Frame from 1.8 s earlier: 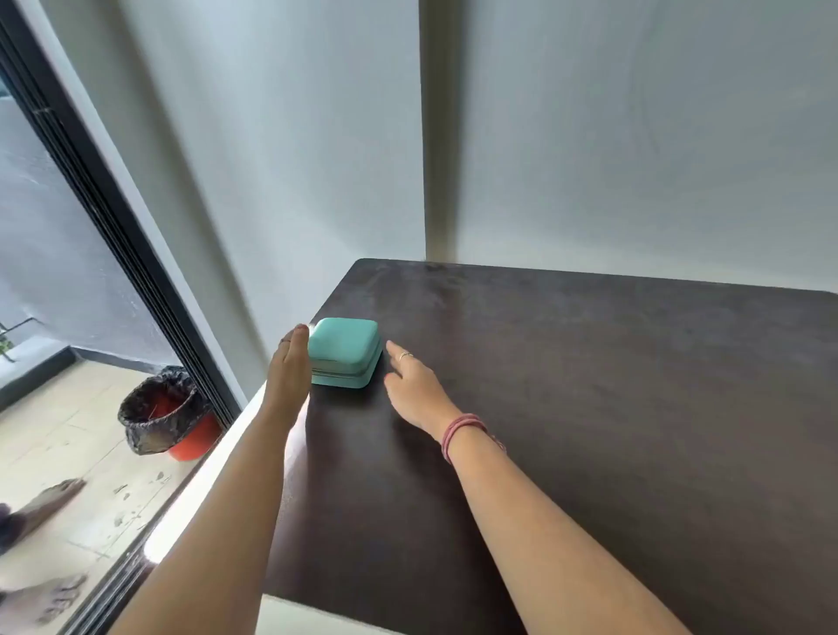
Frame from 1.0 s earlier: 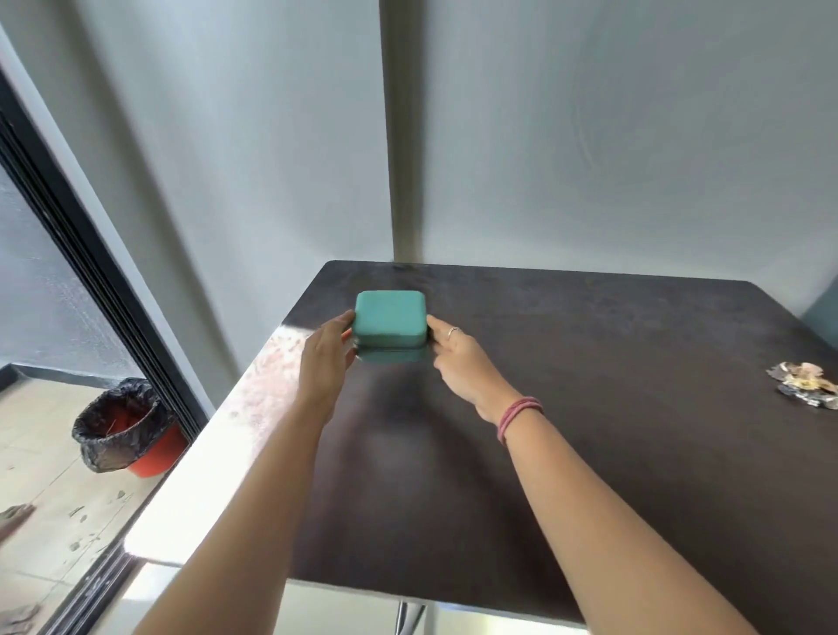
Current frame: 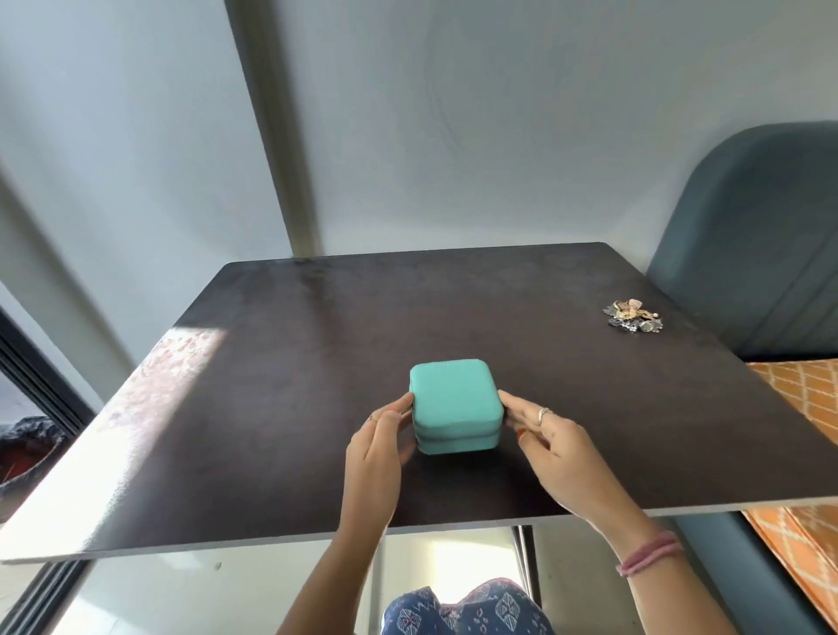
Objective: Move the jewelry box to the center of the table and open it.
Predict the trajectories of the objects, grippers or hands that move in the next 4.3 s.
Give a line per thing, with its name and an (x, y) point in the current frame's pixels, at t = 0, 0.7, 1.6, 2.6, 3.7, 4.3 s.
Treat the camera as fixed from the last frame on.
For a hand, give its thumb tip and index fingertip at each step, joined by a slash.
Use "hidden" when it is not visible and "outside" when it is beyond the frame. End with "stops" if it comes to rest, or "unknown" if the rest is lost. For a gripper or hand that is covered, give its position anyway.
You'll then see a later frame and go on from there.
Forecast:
left hand: (392, 410)/(415, 391) (469, 470)/(426, 361) (466, 464)/(430, 365) (469, 475)/(399, 365) (392, 388)/(400, 386) (410, 370)/(408, 335)
right hand: (523, 432)/(496, 387) (497, 391)/(453, 375) (485, 373)/(473, 378) (483, 427)/(481, 425) (469, 401)/(465, 368) (460, 433)/(468, 363)

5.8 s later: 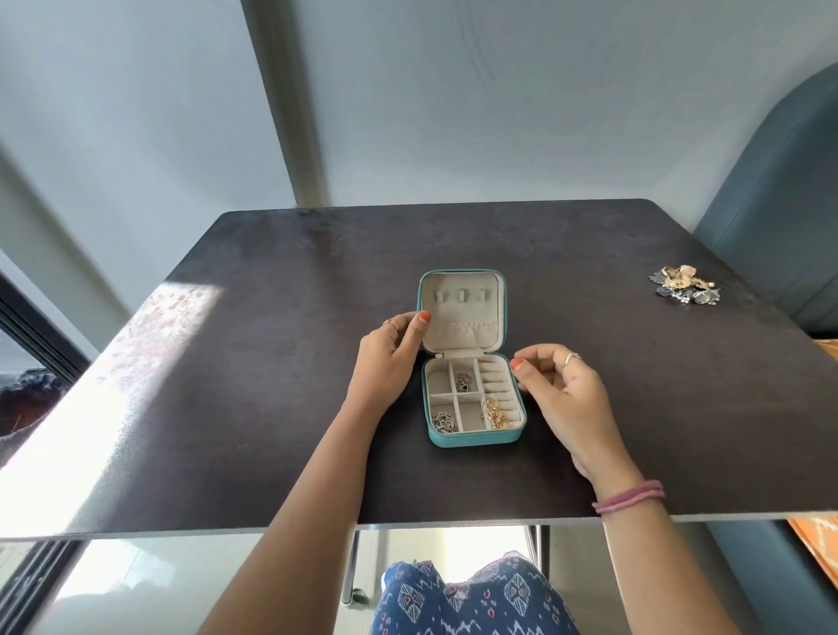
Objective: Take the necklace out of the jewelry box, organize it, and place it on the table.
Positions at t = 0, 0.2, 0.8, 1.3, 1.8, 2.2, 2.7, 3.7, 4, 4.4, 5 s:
gold layered necklace: (495, 412) (495, 412) (495, 412) (495, 412) (494, 415) (496, 420) (496, 422) (546, 311) (562, 269) (575, 245) (621, 230)
left hand: (423, 312)/(431, 315) (423, 312)/(430, 314) (418, 310)/(430, 311) (416, 309)/(430, 313) (415, 308)/(430, 313) (413, 308)/(429, 312) (412, 309)/(427, 313) (398, 308)/(400, 302) (396, 307)/(399, 303) (378, 311)/(379, 299) (501, 267)/(507, 243)
right hand: (516, 363)/(514, 359) (508, 393)/(502, 386) (505, 398)/(491, 390) (489, 404)/(500, 411) (493, 408)/(501, 414) (488, 405)/(466, 405) (490, 408)/(472, 414) (574, 216)/(565, 214) (604, 118)/(599, 111) (601, 86)/(592, 77) (654, 48)/(647, 40)

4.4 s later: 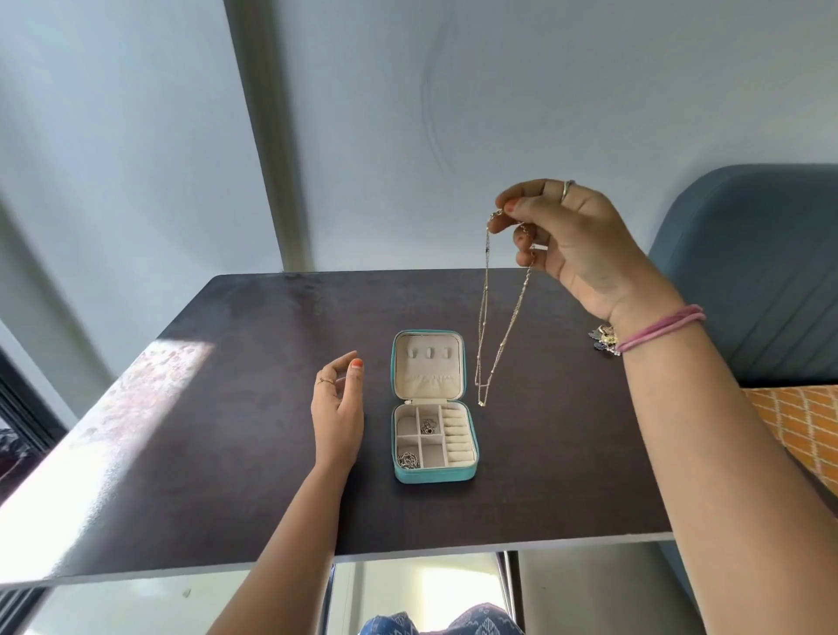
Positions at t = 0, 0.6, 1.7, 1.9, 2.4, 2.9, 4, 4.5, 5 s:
gold layered necklace: (499, 312) (528, 302) (532, 320) (532, 323) (542, 355) (531, 398) (522, 427) (520, 432) (519, 433)
left hand: (355, 363)/(356, 353) (452, 327)/(457, 308) (517, 375)/(525, 371) (515, 384)/(524, 380) (531, 421)/(540, 416) (546, 456)/(549, 458) (541, 471)/(548, 478) (532, 476)/(545, 486) (543, 482)/(532, 478)
right hand: (507, 209)/(498, 205) (535, 190)/(527, 188) (539, 208)/(528, 205) (542, 213)/(530, 208) (528, 257)/(526, 241) (515, 312)/(508, 305) (503, 367)/(495, 366) (503, 367)/(503, 367) (501, 365)/(501, 368)

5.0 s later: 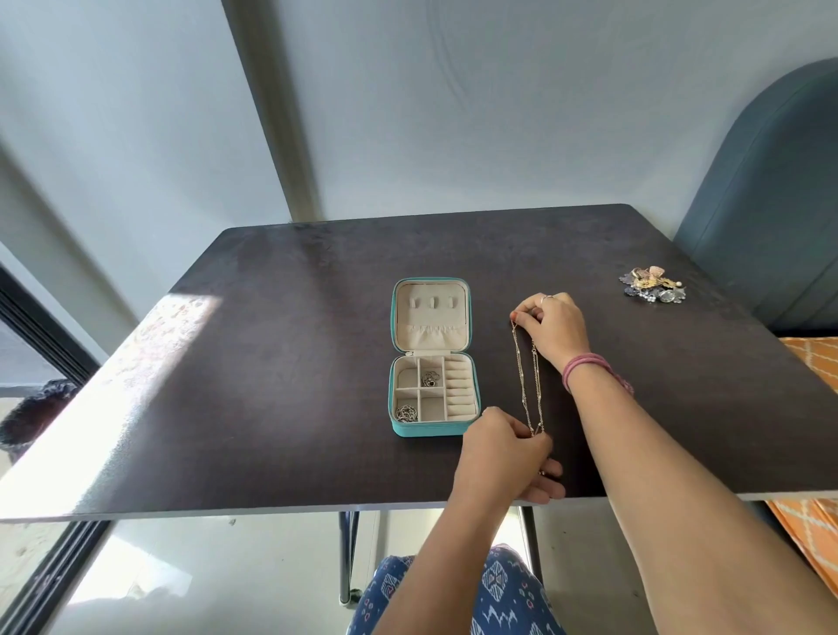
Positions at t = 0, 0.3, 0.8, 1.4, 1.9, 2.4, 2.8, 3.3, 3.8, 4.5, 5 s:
gold layered necklace: (529, 386) (531, 391) (535, 390) (532, 390) (533, 390) (534, 390) (535, 390) (507, 384) stops
left hand: (550, 439)/(540, 435) (565, 467)/(533, 436) (554, 455)/(545, 447) (539, 455)/(536, 452) (561, 452)/(531, 409) (577, 451)/(534, 409) (566, 444)/(531, 408) (511, 429)/(511, 438) (338, 375)/(340, 379) (372, 379)/(375, 387) (371, 382)/(375, 388)
right hand: (515, 314)/(516, 317) (516, 314)/(516, 316) (517, 315)/(517, 317) (516, 315)/(517, 316) (516, 314)/(516, 315) (514, 311)/(515, 313) (514, 308)/(512, 310) (551, 289)/(542, 284) (561, 303)/(550, 295) (436, 367)/(441, 383) (438, 360)/(453, 379)

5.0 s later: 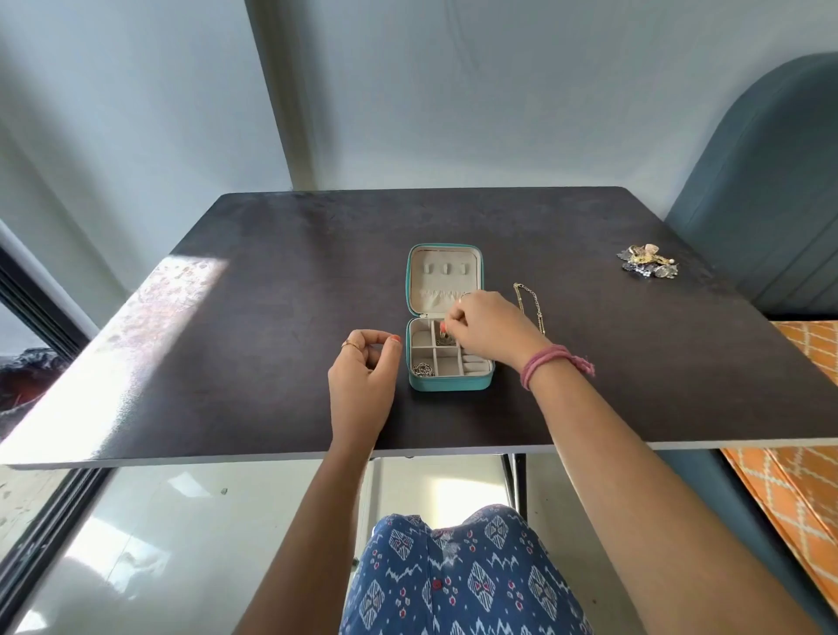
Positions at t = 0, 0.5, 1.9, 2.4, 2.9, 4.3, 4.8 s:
thin silver pendant necklace: (444, 335) (460, 289) (467, 281) (524, 293) (544, 303) (606, 355) (595, 352)
left hand: (390, 338)/(394, 344) (445, 300)/(442, 284) (425, 252)/(426, 233) (454, 361)/(453, 351) (489, 372)/(486, 361) (594, 412)/(601, 410) (606, 404)/(605, 394)
right hand: (452, 321)/(466, 340) (465, 272)/(460, 282) (501, 305)/(479, 287) (557, 252)/(554, 203) (608, 228)/(569, 211) (598, 301)/(591, 294) (578, 296)/(560, 294)

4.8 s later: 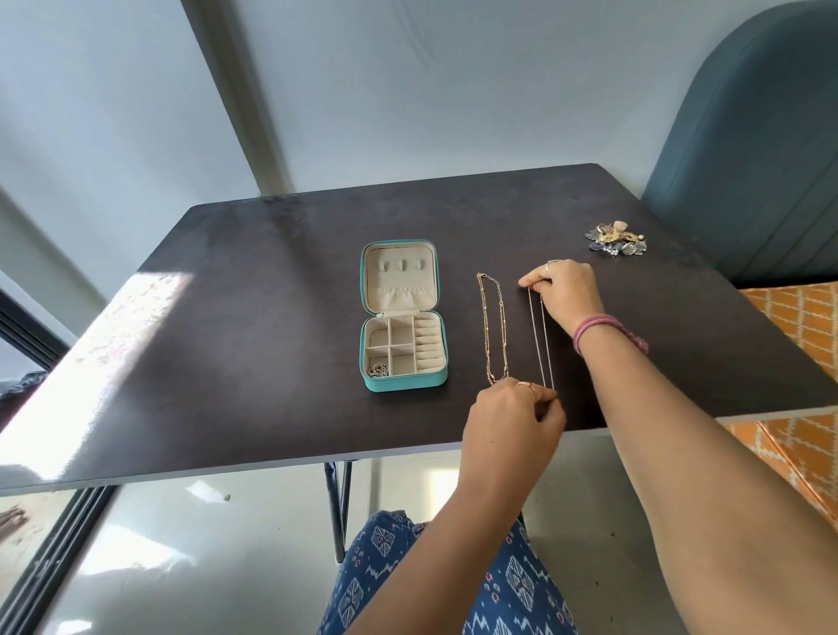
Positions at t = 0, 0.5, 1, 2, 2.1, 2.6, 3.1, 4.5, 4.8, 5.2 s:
thin silver pendant necklace: (541, 340) (534, 338) (536, 339) (477, 337) stops
silver chain necklace: (378, 369) (378, 369) (378, 369) (378, 369) (378, 369) (373, 355) (366, 337) (395, 278) (387, 305) (377, 317)
left hand: (557, 392)/(559, 382) (556, 391)/(552, 395) (564, 394)/(557, 390) (326, 352)/(322, 337) (328, 353)/(326, 338) (328, 361)/(329, 342) (327, 360)/(329, 344) (372, 291)/(389, 276) (370, 283)/(384, 260) (361, 278)/(378, 254)
right hand: (541, 281)/(525, 280) (523, 279)/(520, 270) (525, 277)/(519, 269) (387, 323)/(384, 324) (374, 352)/(372, 355) (380, 357)/(382, 366) (364, 282)/(362, 295) (415, 224)/(408, 229) (399, 271)/(398, 255) (388, 268)/(386, 277)

